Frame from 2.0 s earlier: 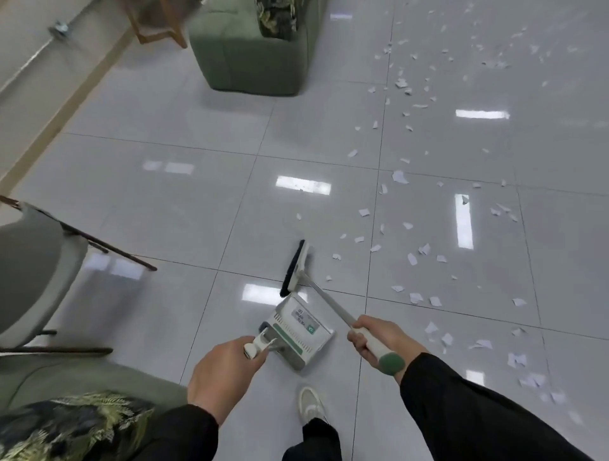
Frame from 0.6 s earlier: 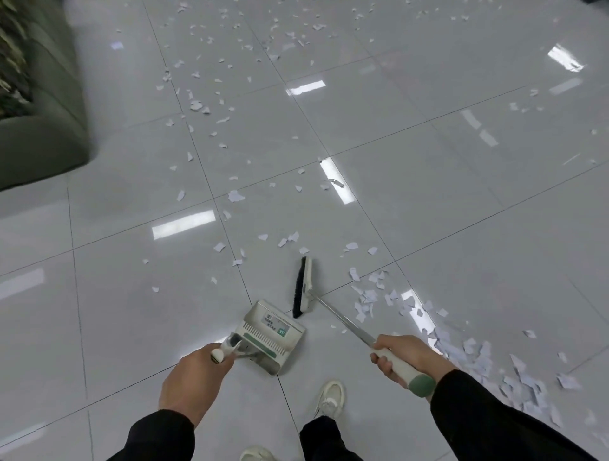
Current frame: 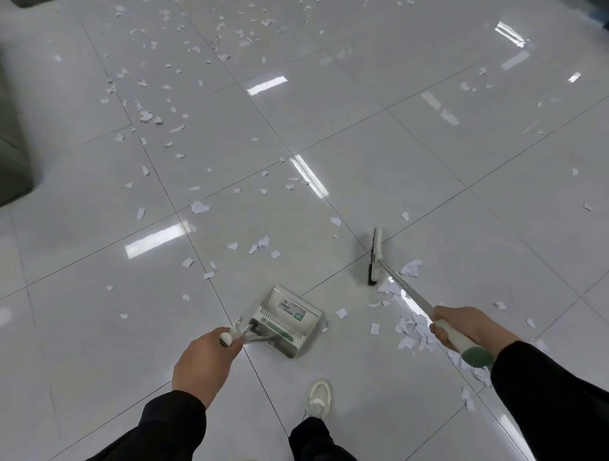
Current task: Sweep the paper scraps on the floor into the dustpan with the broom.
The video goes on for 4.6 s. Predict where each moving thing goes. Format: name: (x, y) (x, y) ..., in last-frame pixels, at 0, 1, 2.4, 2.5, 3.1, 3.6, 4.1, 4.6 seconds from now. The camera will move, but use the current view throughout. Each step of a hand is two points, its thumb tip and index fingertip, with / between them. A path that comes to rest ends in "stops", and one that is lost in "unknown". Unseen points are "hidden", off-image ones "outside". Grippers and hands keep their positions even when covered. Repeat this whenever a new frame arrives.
white broom with green-tipped handle: (402, 283) (380, 390) (230, 333) (161, 342) (31, 340) (148, 275) (200, 221) (275, 196)
white long-handled dustpan: (285, 321) (266, 416) (223, 396) (163, 401) outside (52, 334) (124, 271) (191, 217)
white paper scraps: (414, 318) (435, 252) stops
left hand: (243, 327)/(231, 353) (233, 423)/(220, 448) (175, 428)/outside (115, 437)/outside outside (17, 342)/(14, 365) (87, 274)/(82, 294) (161, 216)/(159, 230)
right hand: (430, 320)/(431, 326) (435, 440)/(436, 439) (273, 367)/(271, 372) (205, 370)/(203, 376) (67, 346)/(72, 348) (181, 291)/(187, 296) (225, 247)/(229, 253) (311, 216)/(314, 220)

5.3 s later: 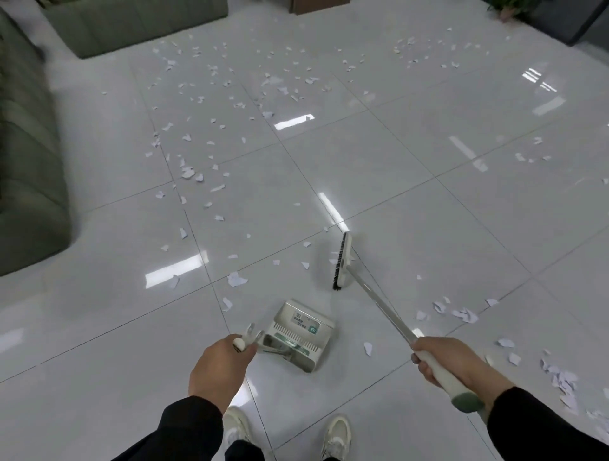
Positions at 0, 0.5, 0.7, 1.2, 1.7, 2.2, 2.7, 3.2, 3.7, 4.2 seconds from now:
white broom with green-tipped handle: (377, 299) (137, 294) (81, 308) (178, 268) (227, 250) (232, 308) (364, 266) (282, 284) (234, 333) (360, 274)
white long-handled dustpan: (299, 336) (120, 334) (63, 335) (90, 308) (131, 278) (141, 321) (230, 330) (230, 342) (187, 379) (230, 331)
left hand: (257, 337)/(247, 359) (72, 347)/(57, 377) (18, 349)/(9, 372) (54, 303)/(44, 324) (106, 277)/(95, 293) (103, 318)/(87, 339) (191, 331)/(178, 350) (182, 356)/(176, 378) (152, 393)/(146, 411) (191, 346)/(185, 362)
right hand: (412, 350)/(412, 355) (166, 322)/(168, 322) (115, 326)/(118, 327) (198, 287)/(205, 292) (249, 284)/(251, 288) (271, 334)/(274, 335) (392, 295)/(395, 297) (316, 320)/(316, 324) (268, 358)/(272, 360) (381, 298)/(386, 307)

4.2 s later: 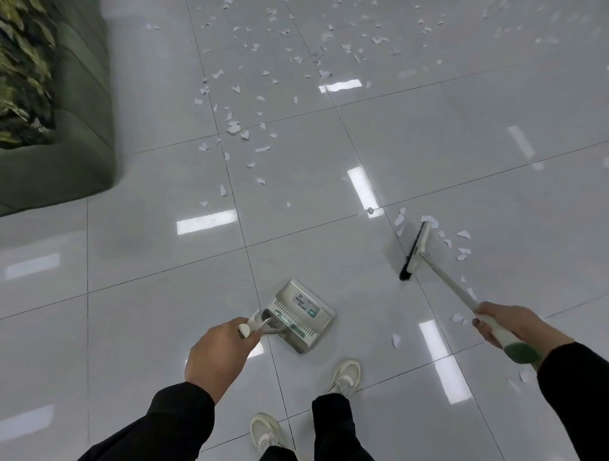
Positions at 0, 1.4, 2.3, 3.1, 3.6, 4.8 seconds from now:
white broom with green-tipped handle: (447, 280) (572, 269) (532, 420) outside outside outside
white long-handled dustpan: (298, 316) (456, 253) (420, 374) outside outside outside
left hand: (259, 325)/(249, 339) (423, 229)/(399, 245) (389, 353)/(372, 366) outside outside/(595, 312) outside
right hand: (473, 314)/(474, 324) (606, 327)/(600, 331) outside outside outside outside

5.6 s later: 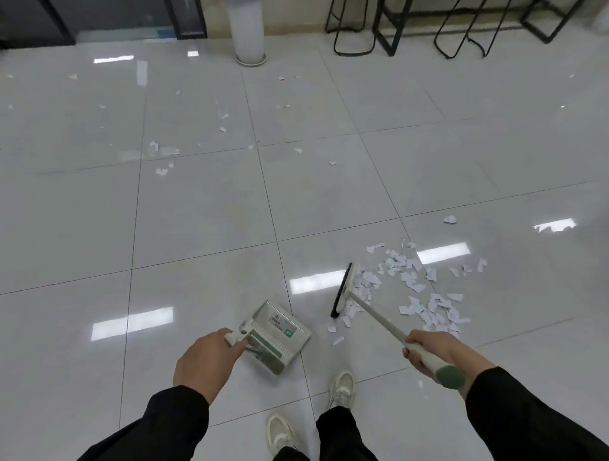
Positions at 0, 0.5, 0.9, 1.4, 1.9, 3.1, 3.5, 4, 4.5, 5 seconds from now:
white broom with green-tipped handle: (374, 314) (356, 360) (443, 398) (551, 389) (515, 334) (499, 250) (515, 182) (514, 163) (513, 176) (476, 140)
white long-handled dustpan: (275, 337) (274, 378) (341, 414) (446, 444) (469, 394) (413, 247) (448, 177) (481, 124) (496, 112) (461, 101)
white paper scraps: (411, 290) (425, 318) (467, 341) (520, 340) (429, 294) (429, 294) (429, 294) (429, 294) (459, 255) (472, 206)
left hand: (244, 334)/(236, 350) (239, 374)/(231, 388) (304, 420)/(299, 432) (406, 443)/outside (432, 391)/(426, 409) (389, 226)/(383, 233) (430, 159)/(419, 165) (467, 108)/(454, 113) (490, 95)/(477, 96) (462, 88)/(452, 87)
right hand: (407, 345)/(407, 349) (397, 397)/(396, 401) (502, 444)/(503, 449) outside (558, 368)/(551, 368) (534, 283)/(522, 289) (524, 202)/(516, 205) (520, 175)/(513, 180) (501, 180)/(491, 187) (460, 147)/(454, 151)

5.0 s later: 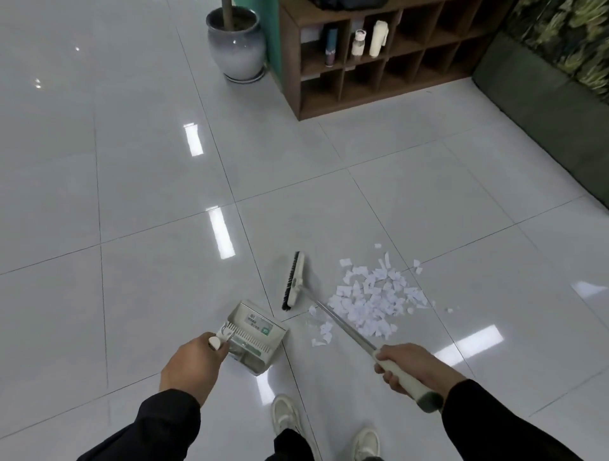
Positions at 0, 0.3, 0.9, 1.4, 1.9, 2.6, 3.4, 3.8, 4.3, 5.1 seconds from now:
white broom with green-tipped handle: (338, 320) (353, 355) (457, 358) (510, 282) (467, 262) (440, 279) (434, 315) (430, 296) (417, 281) (442, 296)
white long-handled dustpan: (252, 336) (258, 372) (378, 412) (413, 347) (367, 252) (343, 242) (347, 253) (332, 254) (322, 252) (333, 246)
white paper scraps: (371, 298) (371, 298) (426, 316) (379, 297) (379, 297) (379, 297) (369, 296) (360, 313) stops
left hand: (226, 336)/(218, 352) (227, 376)/(220, 390) (343, 425)/(339, 449) (375, 341)/(372, 360) (340, 247)/(328, 250) (326, 224)/(321, 228) (327, 237)/(321, 241) (314, 240)/(306, 246) (300, 240)/(293, 245) (316, 230)/(305, 236)
right hand: (377, 359)/(376, 365) (398, 389)/(399, 391) (510, 394)/(510, 396) (552, 323)/(549, 325) (476, 293)/(476, 295) (458, 334)/(454, 334) (443, 366)/(438, 365) (444, 350)/(441, 351) (436, 322)/(434, 320) (464, 339)/(461, 346)

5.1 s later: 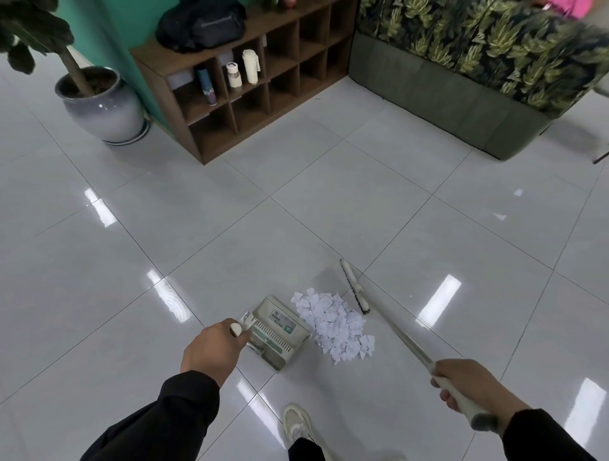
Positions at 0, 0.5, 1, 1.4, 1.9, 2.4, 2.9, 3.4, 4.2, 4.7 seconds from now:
white broom with green-tipped handle: (400, 334) (491, 352) outside outside outside outside outside outside outside outside
white long-handled dustpan: (274, 332) (400, 331) outside outside outside outside outside outside outside outside
left hand: (249, 324)/(241, 334) (381, 310)/(364, 314) outside outside outside outside outside outside outside outside
right hand: (436, 376)/(435, 382) (525, 395)/(514, 392) outside outside outside outside outside outside outside outside

